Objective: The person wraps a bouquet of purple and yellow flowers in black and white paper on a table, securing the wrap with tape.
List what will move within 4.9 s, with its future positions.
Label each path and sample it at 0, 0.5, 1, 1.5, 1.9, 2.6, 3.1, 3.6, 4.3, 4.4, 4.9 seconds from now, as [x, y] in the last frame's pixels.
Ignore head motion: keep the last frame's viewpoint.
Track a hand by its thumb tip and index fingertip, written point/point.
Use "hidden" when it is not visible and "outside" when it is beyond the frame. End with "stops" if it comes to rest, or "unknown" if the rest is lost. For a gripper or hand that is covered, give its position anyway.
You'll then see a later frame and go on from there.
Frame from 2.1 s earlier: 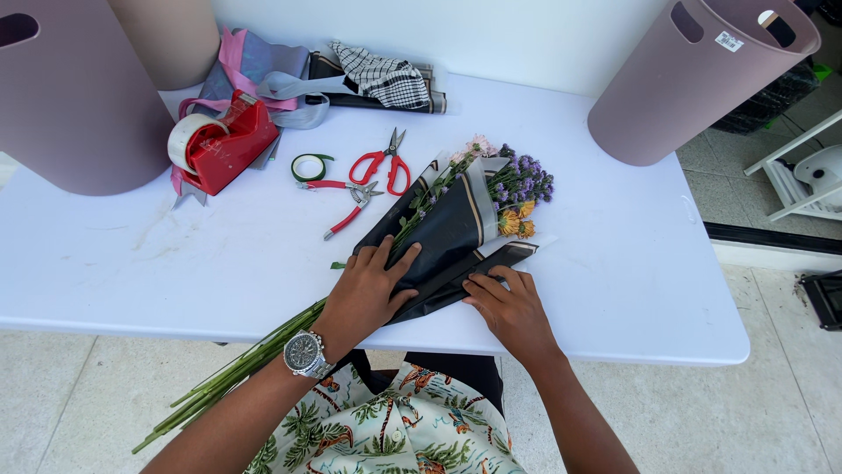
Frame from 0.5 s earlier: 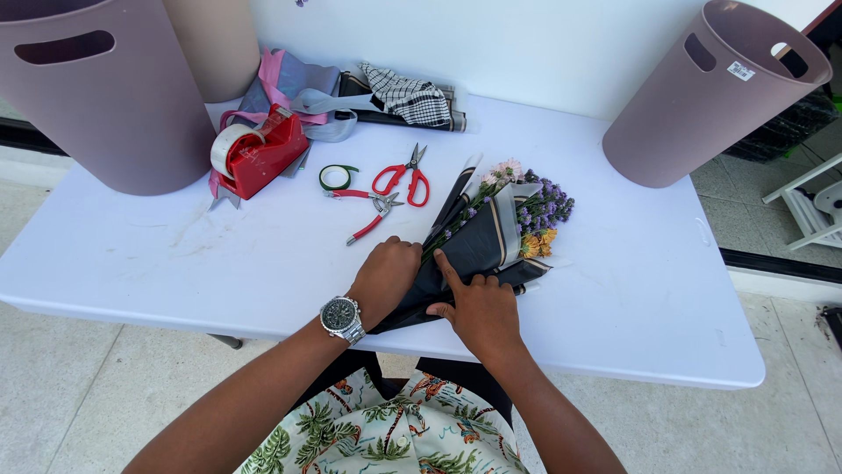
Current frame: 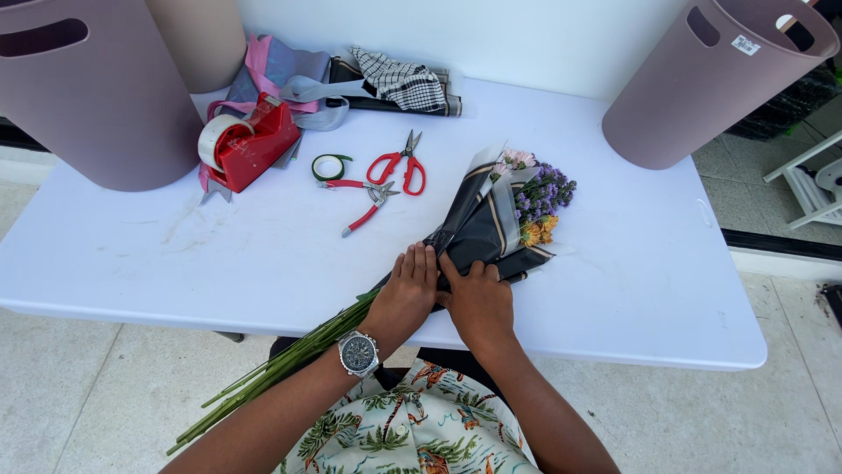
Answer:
bouquet of purple and yellow flowers: [529, 200] [533, 199] [533, 199] [531, 197] [515, 192] stops
black and white wrapping paper: [470, 240] [465, 241] [457, 247] [452, 256] [454, 262] [459, 262] [459, 255] [461, 254] [466, 251] [467, 250] [465, 242]
left hand: [425, 286]/[426, 263] [433, 288]/[436, 256] [437, 284]/[436, 256] [420, 276]/[421, 255] [413, 273]/[419, 244] [417, 293]/[429, 277] [432, 301]/[432, 273] [436, 315]/[434, 271] [441, 306]/[432, 272] stops
right hand: [447, 300]/[448, 263] [474, 254]/[478, 237] [476, 242]/[470, 221] [465, 246]/[450, 232] [474, 252]/[477, 247] [487, 263]/[484, 265] [460, 289]/[466, 265] [462, 303]/[456, 279] [467, 298]/[471, 294] [466, 293]/[470, 290] [466, 270]/[462, 268]

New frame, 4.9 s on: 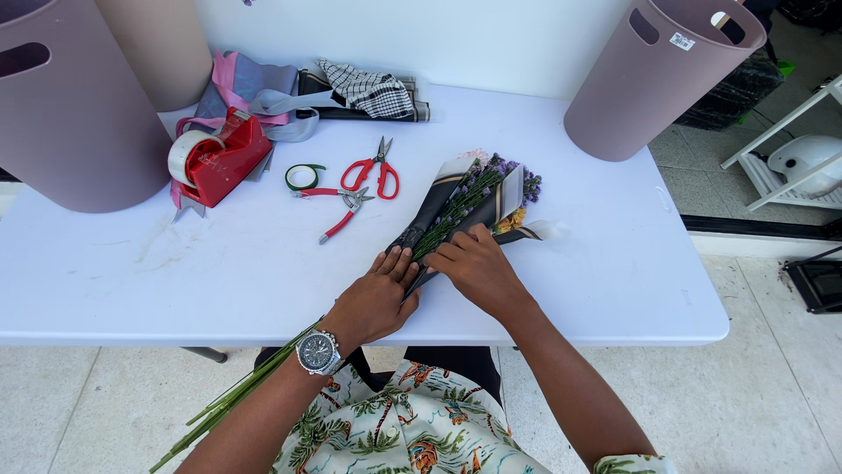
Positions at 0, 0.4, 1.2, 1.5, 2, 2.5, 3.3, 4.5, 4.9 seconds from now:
bouquet of purple and yellow flowers: [483, 188] [481, 187] [503, 188] [489, 182] [490, 182] [495, 181] [500, 185] [504, 186] [495, 175]
left hand: [416, 301]/[410, 274] [407, 303]/[408, 275] [395, 278]/[401, 253] [395, 291]/[410, 269] [394, 291]/[412, 269] [410, 269]/[419, 247] [411, 267]/[412, 255] [420, 293]/[416, 254] [422, 292]/[417, 252]
right hand: [443, 266]/[440, 265] [455, 268]/[449, 262] [421, 241]/[426, 218] [495, 201]/[514, 189] [506, 224]/[528, 206] [428, 261]/[426, 246] [431, 240]/[441, 237] [431, 256]/[435, 226] [478, 220]/[481, 196]

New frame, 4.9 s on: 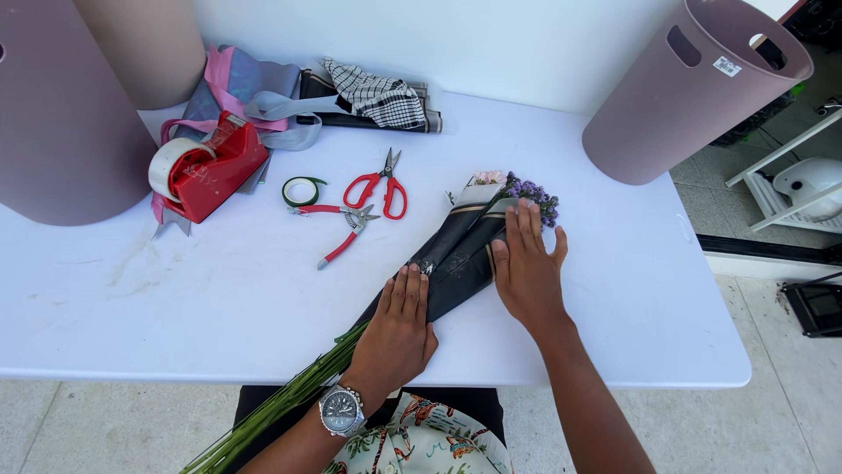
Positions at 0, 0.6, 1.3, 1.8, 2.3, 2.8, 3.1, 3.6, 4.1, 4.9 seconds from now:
bouquet of purple and yellow flowers: [513, 201] [520, 211] [520, 214] [517, 213] [518, 204] [519, 204] [522, 203] [524, 208] [528, 211] [518, 210]
black and white wrapping paper: [454, 258] [450, 262] [428, 270] [435, 264] [440, 263] [438, 263] [436, 262] [435, 258] [436, 258] [440, 273]
left hand: [427, 327]/[423, 282] [417, 313]/[420, 285] [343, 315]/[346, 306] [403, 304]/[411, 286] [408, 299]/[415, 279] [413, 292]/[420, 282] [409, 290]/[413, 280] [412, 306]/[417, 276] [424, 316]/[419, 276] [420, 311]/[419, 277]
right hand: [491, 249]/[495, 221] [443, 290]/[440, 259] [443, 287]/[432, 266] [439, 281]/[427, 255] [462, 256]/[444, 249] [443, 260]/[444, 253] [447, 263]/[449, 256] [433, 312]/[440, 261] [431, 288]/[427, 248] [393, 188]/[394, 176]

